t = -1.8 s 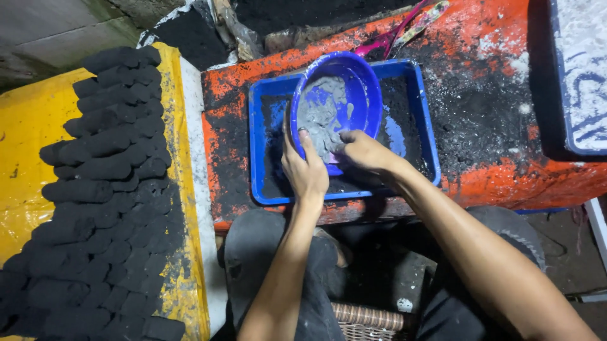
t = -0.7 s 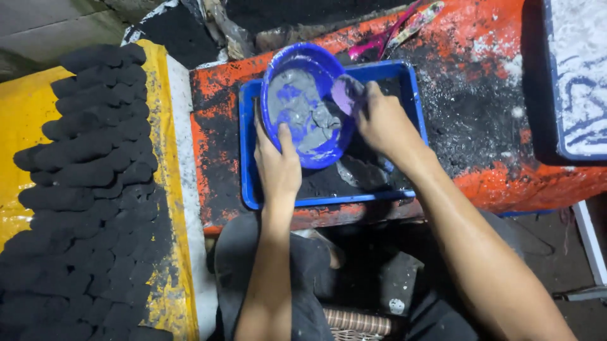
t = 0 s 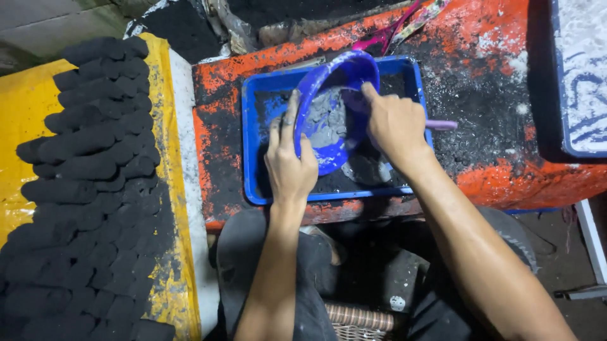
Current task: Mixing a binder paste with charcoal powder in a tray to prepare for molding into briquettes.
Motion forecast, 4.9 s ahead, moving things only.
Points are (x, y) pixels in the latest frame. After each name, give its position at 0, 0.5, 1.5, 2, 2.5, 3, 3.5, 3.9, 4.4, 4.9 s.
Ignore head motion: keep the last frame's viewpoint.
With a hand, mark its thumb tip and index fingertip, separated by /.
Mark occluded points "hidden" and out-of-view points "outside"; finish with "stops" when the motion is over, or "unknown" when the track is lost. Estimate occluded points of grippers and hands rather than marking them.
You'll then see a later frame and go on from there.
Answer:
round blue plastic bowl: (334, 110) (331, 113) (301, 71) (288, 68) (255, 68) (250, 68) (318, 77) (310, 75) (343, 84) (354, 106)
lilac plastic rice paddle: (365, 104) (361, 122) (360, 110) (360, 105) (369, 118) (354, 113) (331, 123) (319, 122) (328, 109) (343, 102)
left hand: (301, 133)/(292, 97) (298, 135)/(290, 108) (262, 109)/(239, 88) (256, 110)/(232, 99) (227, 113)/(200, 103) (221, 111)/(196, 104) (295, 120)/(262, 95) (295, 122)/(263, 97) (328, 130)/(299, 106) (320, 132)/(310, 114)
right hand: (384, 108)/(366, 89) (360, 133)/(348, 114) (376, 118)/(361, 90) (369, 118)/(366, 93) (378, 119)/(387, 118) (366, 129)/(370, 114) (337, 121)/(334, 121) (320, 129)/(314, 132) (329, 105)/(326, 111) (345, 98)/(341, 72)

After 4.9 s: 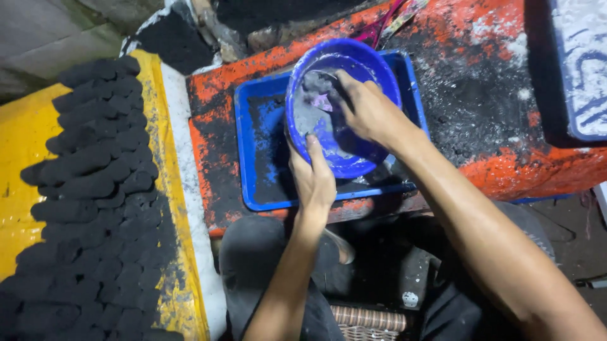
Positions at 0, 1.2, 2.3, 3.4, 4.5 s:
round blue plastic bowl: (341, 108) (325, 95) (347, 100) (258, 91) (248, 91)
lilac plastic rice paddle: (332, 104) (345, 110) (336, 100) (355, 149) (342, 119)
left hand: (309, 138)/(299, 119) (305, 134)/(279, 104) (315, 140)/(300, 119) (224, 120)/(201, 104) (214, 121)/(191, 109)
right hand: (334, 100)/(328, 73) (343, 106)/(347, 115) (343, 84)/(351, 96) (354, 127)/(371, 149) (344, 116)/(331, 105)

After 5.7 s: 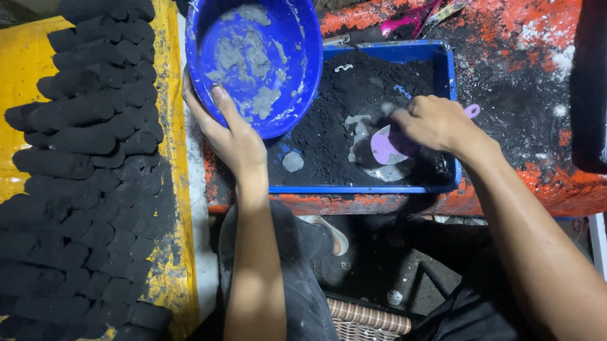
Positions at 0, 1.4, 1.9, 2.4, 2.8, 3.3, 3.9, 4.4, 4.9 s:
round blue plastic bowl: (254, 57) (306, 64) (364, 79) (357, 80) (338, 75) (351, 86) (352, 82) (300, 60) (298, 58)
lilac plastic rice paddle: (398, 142) (390, 87) (354, 95) (384, 76) (347, 116) (355, 111) (338, 123) (402, 84) (405, 96)
left hand: (214, 88)/(182, 77) (256, 88)/(257, 78) (310, 101)/(310, 90) (316, 111)/(305, 88) (297, 115)/(274, 79) (313, 118)/(287, 79) (315, 121)/(278, 93) (263, 97)/(216, 85) (265, 93)/(215, 88)
right hand: (397, 116)/(411, 139) (400, 81)/(412, 89) (367, 107)/(360, 64) (403, 83)/(388, 41) (374, 118)/(349, 99) (376, 107)/(355, 100) (344, 129)/(340, 122) (407, 91)/(391, 76) (410, 105)/(409, 85)

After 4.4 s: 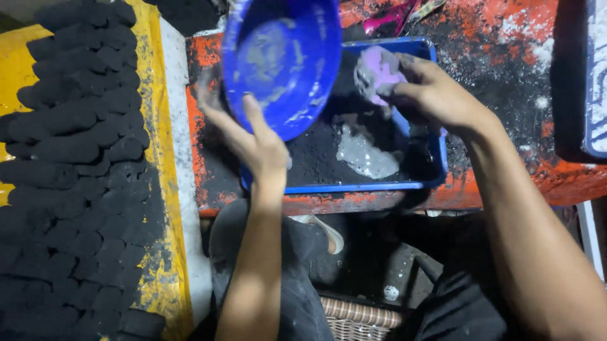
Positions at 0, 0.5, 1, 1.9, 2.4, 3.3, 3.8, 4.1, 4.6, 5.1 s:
round blue plastic bowl: (281, 61) (279, 59) (282, 55) (370, 73) (385, 77) (340, 76) (340, 69) (351, 71) (341, 84) (339, 81)
lilac plastic rice paddle: (384, 81) (389, 93) (385, 78) (377, 73) (374, 63) (331, 122) (326, 116) (393, 32) (335, 125) (333, 113)
left hand: (245, 99)/(198, 89) (248, 95)/(198, 92) (246, 86)/(206, 76) (332, 114)/(316, 74) (339, 112)/(321, 74) (292, 99)/(278, 78) (290, 100)/(285, 81) (311, 102)/(293, 66) (299, 112)/(265, 88) (289, 112)/(240, 93)
right hand: (389, 88)/(374, 74) (394, 102)/(393, 82) (390, 92)/(396, 59) (378, 68)/(369, 74) (381, 48)/(389, 67) (355, 122)/(337, 106) (340, 122)/(329, 102) (412, 58)/(402, 14) (354, 140)/(340, 116) (348, 134)/(343, 106)

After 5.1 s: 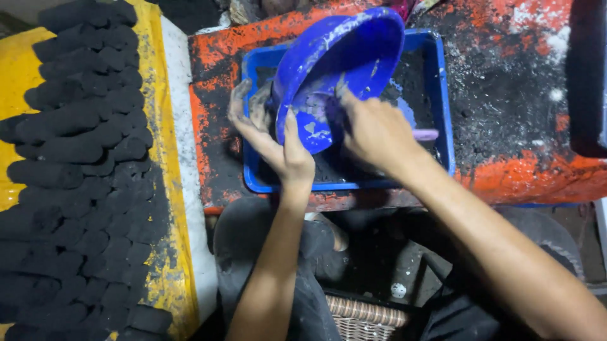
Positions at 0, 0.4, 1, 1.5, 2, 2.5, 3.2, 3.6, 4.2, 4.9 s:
round blue plastic bowl: (336, 76) (343, 67) (367, 66) (347, 64) (288, 57) (275, 55) (282, 56) (278, 57) (280, 57) (332, 76)
lilac plastic rice paddle: (332, 108) (317, 98) (391, 116) (319, 117) (395, 93) (398, 92) (390, 99) (383, 103) (377, 94) (371, 86)
left hand: (285, 108)/(234, 91) (297, 115)/(278, 100) (317, 104)/(298, 76) (284, 100)/(267, 74) (232, 100)/(207, 85) (222, 76)/(195, 92) (232, 83)/(205, 73) (230, 85)/(206, 73) (233, 82)/(209, 67) (308, 100)/(288, 69)
right hand: (347, 130)/(342, 101) (327, 107)/(325, 95) (378, 100)/(377, 109) (330, 117)/(324, 99) (410, 103)/(398, 71) (405, 100)/(417, 95) (385, 112)/(402, 105) (390, 111)/(398, 102) (391, 119)/(386, 84) (369, 77)/(357, 71)

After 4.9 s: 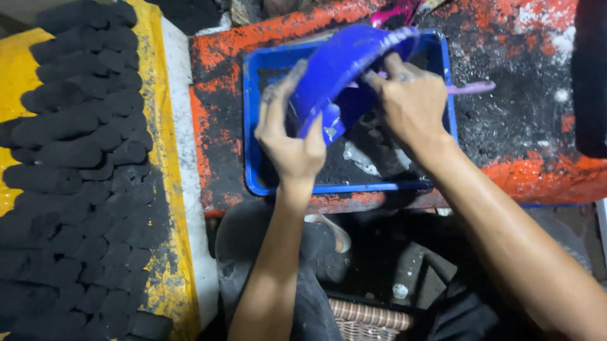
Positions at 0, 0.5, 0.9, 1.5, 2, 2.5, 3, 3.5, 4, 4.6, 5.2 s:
round blue plastic bowl: (343, 78) (347, 83) (317, 68) (320, 57) (271, 59) (285, 64) (293, 65) (293, 65) (330, 55) (379, 68) (385, 69)
lilac plastic rice paddle: (379, 87) (352, 97) (333, 126) (357, 107) (379, 105) (390, 95) (387, 99) (386, 95) (386, 69) (393, 73) (408, 65)
left hand: (318, 102)/(298, 70) (298, 97)/(272, 80) (266, 101)/(241, 102) (267, 102)/(237, 94) (227, 95)/(203, 95) (243, 83)/(215, 81) (245, 85)/(225, 83) (246, 82)/(222, 82) (290, 94)/(264, 60) (337, 106)/(326, 70) (351, 107)/(338, 66)
right hand: (378, 79)/(365, 72) (367, 98)/(358, 94) (342, 135)/(344, 114) (368, 111)/(366, 101) (381, 110)/(371, 103) (383, 110)/(368, 83) (385, 113)/(385, 96) (383, 108)/(385, 104) (392, 73)/(380, 75) (396, 72)/(391, 76) (407, 63)/(409, 70)

